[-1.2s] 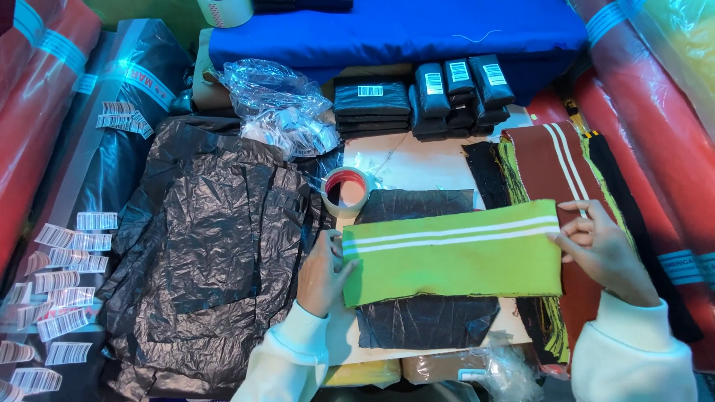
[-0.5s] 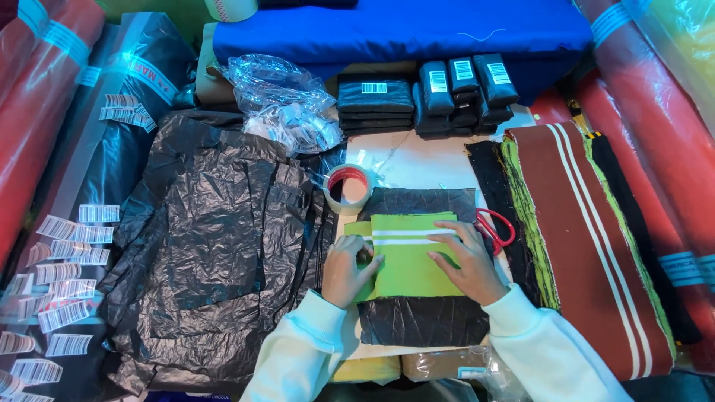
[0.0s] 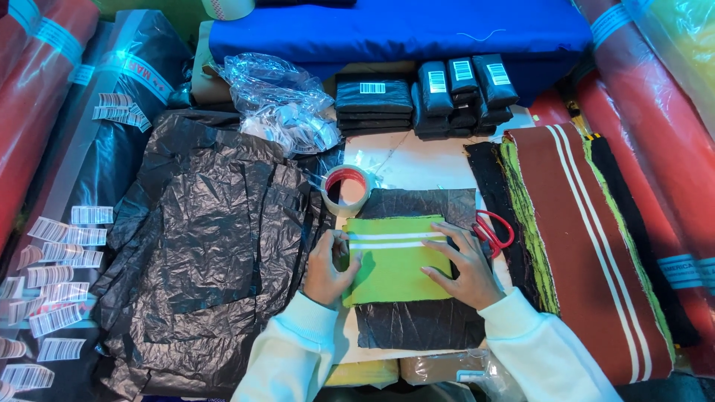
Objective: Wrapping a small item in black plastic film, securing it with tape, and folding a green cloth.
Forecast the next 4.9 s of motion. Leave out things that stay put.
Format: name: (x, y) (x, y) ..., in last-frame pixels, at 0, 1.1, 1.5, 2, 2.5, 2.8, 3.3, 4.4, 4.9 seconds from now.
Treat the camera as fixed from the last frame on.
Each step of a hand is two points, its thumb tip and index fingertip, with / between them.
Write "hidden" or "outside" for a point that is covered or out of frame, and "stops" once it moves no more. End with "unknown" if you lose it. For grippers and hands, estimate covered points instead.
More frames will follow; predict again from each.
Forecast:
left hand: (356, 252)/(346, 239) (347, 249)/(351, 235) (412, 274)/(406, 231) (418, 282)/(405, 227) (443, 272)/(421, 222) (410, 264)/(409, 243) (393, 241)/(395, 232) (396, 217)/(394, 218) (387, 223)/(389, 208)
right hand: (425, 267)/(422, 244) (421, 267)/(412, 243) (416, 268)/(410, 235) (439, 267)/(451, 230) (435, 261)/(438, 220) (427, 253)/(428, 226) (407, 266)/(402, 239) (404, 261)/(399, 225) (410, 257)/(399, 232)

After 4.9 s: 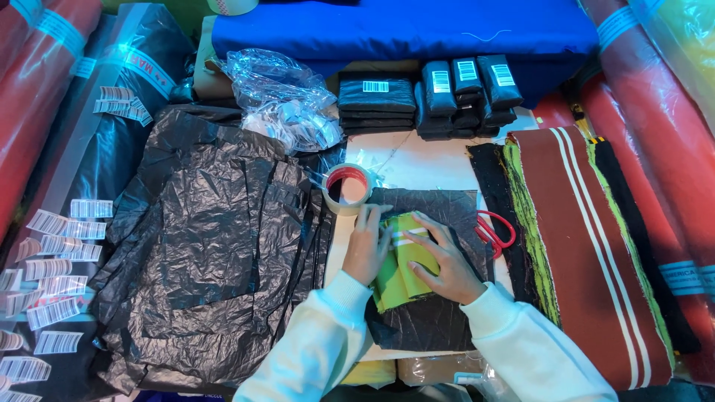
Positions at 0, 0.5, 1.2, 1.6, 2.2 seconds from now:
left hand: (388, 225)/(390, 210) (377, 269)/(371, 262) (378, 263)/(369, 246) (372, 264)/(377, 253) (376, 266)/(376, 238)
right hand: (411, 260)/(400, 235) (418, 286)/(419, 285) (385, 302)/(389, 301) (385, 279)/(385, 232) (404, 271)/(420, 260)

